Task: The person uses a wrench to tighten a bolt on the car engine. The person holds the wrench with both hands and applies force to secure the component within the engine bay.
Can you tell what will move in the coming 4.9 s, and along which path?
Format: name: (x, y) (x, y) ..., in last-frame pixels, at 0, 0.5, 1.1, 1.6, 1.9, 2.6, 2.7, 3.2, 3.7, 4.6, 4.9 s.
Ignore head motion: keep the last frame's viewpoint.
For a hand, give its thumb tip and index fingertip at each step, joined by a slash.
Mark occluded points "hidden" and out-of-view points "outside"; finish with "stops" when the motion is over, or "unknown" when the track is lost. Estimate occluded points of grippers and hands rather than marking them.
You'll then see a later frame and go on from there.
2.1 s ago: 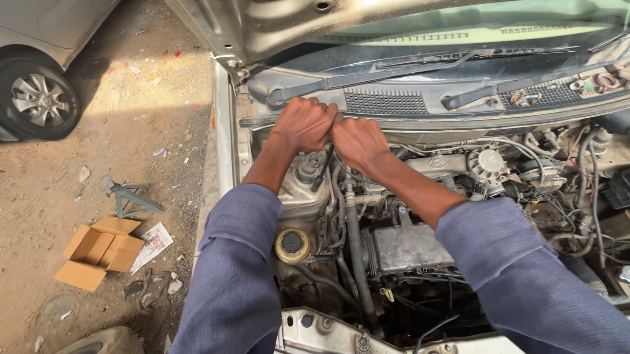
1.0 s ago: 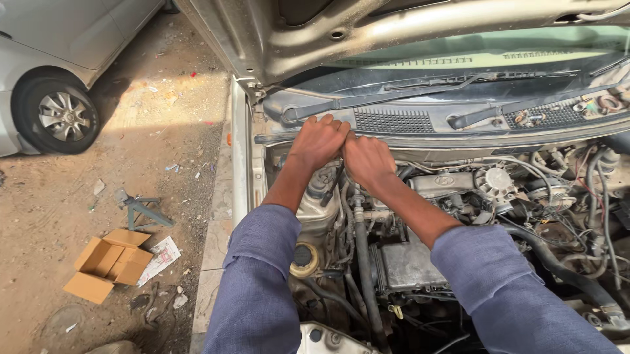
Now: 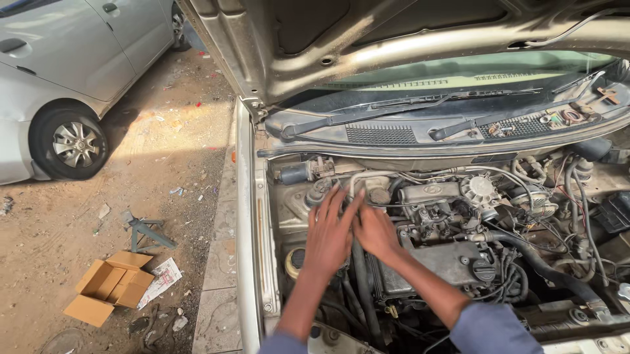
black T-handle socket wrench: (349, 205) (352, 217) (387, 254) (438, 307) (404, 286) (337, 230) (342, 236) (425, 262) (465, 280) (463, 256) (457, 238)
left hand: (344, 228)/(361, 190) (316, 323)/(296, 288) (324, 323)/(315, 296) (341, 331)/(334, 304) (342, 304)/(328, 288) (311, 187)/(316, 181) (319, 199)/(324, 196) (336, 267)/(341, 263) (312, 304)/(318, 300) (350, 343)/(354, 336) (356, 327)/(360, 322)
right hand: (354, 215)/(359, 205) (356, 224)/(355, 221) (430, 261)/(417, 257) (488, 327)/(473, 319) (446, 299)/(430, 288) (377, 267)/(360, 257) (389, 272)/(372, 263) (493, 285)/(468, 285) (511, 280)/(492, 286) (478, 247)/(472, 257) (473, 220)/(468, 232)

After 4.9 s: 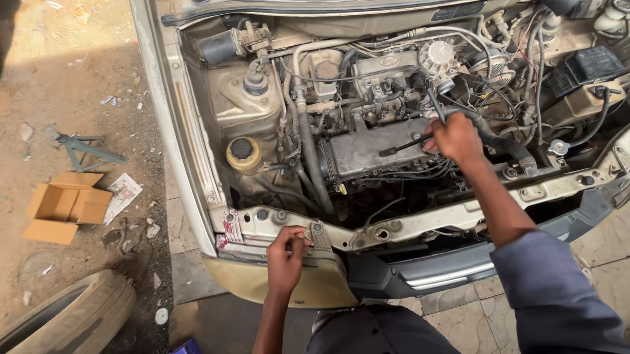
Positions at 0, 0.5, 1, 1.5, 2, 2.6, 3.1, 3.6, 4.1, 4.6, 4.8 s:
black T-handle socket wrench: (415, 142) (399, 140) (383, 131) (392, 123) (391, 120) (380, 122) (300, 166) (284, 175) (269, 200) (282, 197) (284, 189)
left hand: (300, 234)/(305, 230) (293, 231)/(295, 227) (271, 202)/(268, 209) (277, 207)/(274, 214) (283, 212)/(280, 219) (281, 217)/(278, 225) (283, 215)/(281, 223) (285, 214)/(283, 221) (285, 215)/(283, 220) (290, 197)/(281, 204) (287, 196)/(282, 205)
right hand: (435, 121)/(428, 134) (411, 116)/(411, 130) (379, 123)/(397, 134) (392, 114)/(406, 131) (386, 111)/(406, 128) (399, 100)/(400, 121) (306, 161)/(306, 168) (287, 177)/(292, 182) (277, 199)/(283, 200) (288, 196)/(282, 195) (299, 187)/(280, 164)

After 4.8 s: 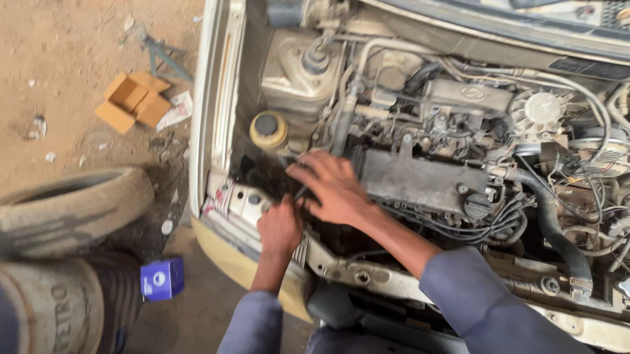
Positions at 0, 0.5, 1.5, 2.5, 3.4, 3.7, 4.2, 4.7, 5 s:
black T-handle socket wrench: (298, 196) (307, 167) (295, 162) (299, 163) (292, 173) (301, 169) (300, 169) (308, 177) (302, 167)
left hand: (301, 202)/(293, 208) (320, 212)/(303, 196) (301, 188)/(289, 183) (297, 184)/(291, 135) (298, 191)/(283, 163) (299, 175)/(290, 171) (298, 184)/(285, 168) (305, 188)/(297, 182) (299, 173)/(292, 150)
right hand: (312, 202)/(300, 170) (315, 183)/(307, 165) (307, 174)/(301, 162) (318, 172)/(305, 153) (305, 174)/(300, 164) (307, 174)/(306, 170) (309, 170)/(312, 163) (310, 165)/(317, 167) (314, 176)/(310, 166)

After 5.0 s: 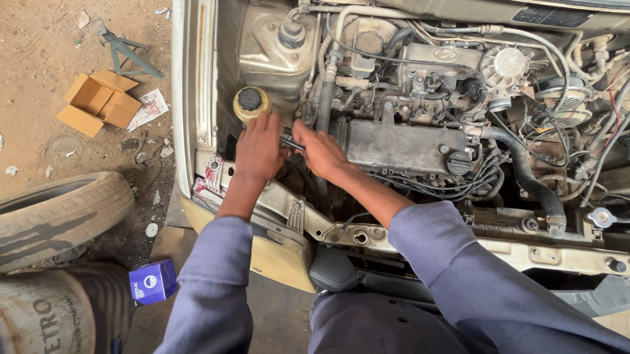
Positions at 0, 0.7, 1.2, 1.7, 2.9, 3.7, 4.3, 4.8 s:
black T-handle socket wrench: (292, 144) (301, 157) (298, 150) (308, 148) (303, 146) (296, 146) (298, 152) (304, 153)
left hand: (290, 148)/(281, 126) (306, 172)/(291, 161) (288, 155)/(281, 156) (305, 164)/(300, 130) (295, 150)/(294, 145) (290, 148)/(295, 140) (298, 167)/(296, 141) (291, 153)/(296, 151)
right hand: (304, 152)/(300, 142) (311, 156)/(306, 140) (309, 153)/(313, 146) (313, 151)/(303, 130) (311, 149)/(312, 142) (314, 158)/(306, 146) (300, 150)/(304, 148) (315, 158)/(317, 150)

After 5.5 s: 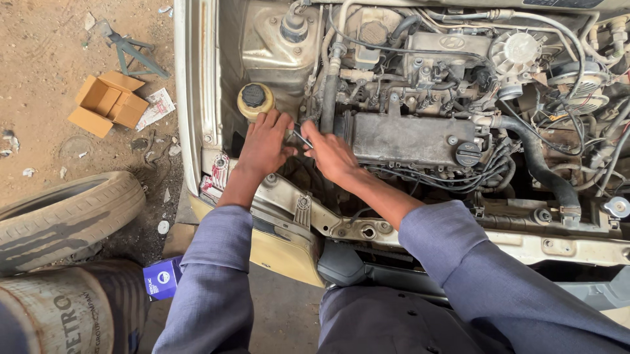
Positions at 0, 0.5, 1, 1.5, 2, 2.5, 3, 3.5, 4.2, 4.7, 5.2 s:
black T-handle socket wrench: (302, 140) (304, 149) (303, 158) (302, 147) (301, 149) (306, 143) (300, 156) (303, 148) stops
left hand: (293, 150)/(288, 128) (301, 149)/(293, 146) (301, 159)/(297, 164) (300, 150)/(301, 137) (297, 167)/(292, 157) (296, 142)/(298, 137) (289, 159)/(294, 159) (289, 150)/(293, 147) (298, 145)/(303, 138) (296, 161)/(303, 134) (297, 151)/(299, 147)
right hand: (322, 150)/(311, 137) (308, 153)/(311, 140) (310, 147)/(332, 129) (316, 152)/(307, 142) (306, 140)/(324, 155) (330, 150)/(312, 136) (301, 149)/(308, 132) (314, 154)/(323, 144) (312, 155)/(313, 140) (308, 147)/(320, 154) (326, 160)/(317, 151)

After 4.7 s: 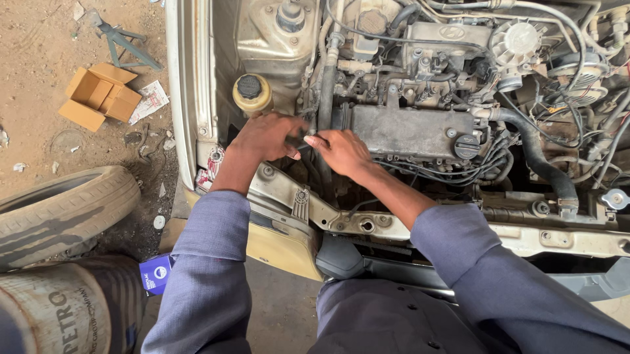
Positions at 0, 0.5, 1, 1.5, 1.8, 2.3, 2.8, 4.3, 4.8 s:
black T-handle socket wrench: (300, 145) (304, 143) (298, 138) (312, 158) (306, 142) (313, 155) (318, 141) (315, 129) (313, 137)
left hand: (294, 156)/(301, 128) (295, 145)/(297, 142) (292, 154)/(290, 136) (302, 151)/(316, 126) (299, 139)/(297, 127) (305, 161)/(321, 117) (303, 134)/(307, 132) (298, 155)/(305, 116) (299, 136)/(300, 132)
right hand: (306, 141)/(318, 149) (324, 155)/(316, 145) (309, 139)/(324, 147) (312, 149)/(310, 143) (308, 152)/(312, 139) (311, 149)/(312, 148) (321, 148)/(324, 137) (317, 149)/(318, 148) (319, 146)/(316, 133)

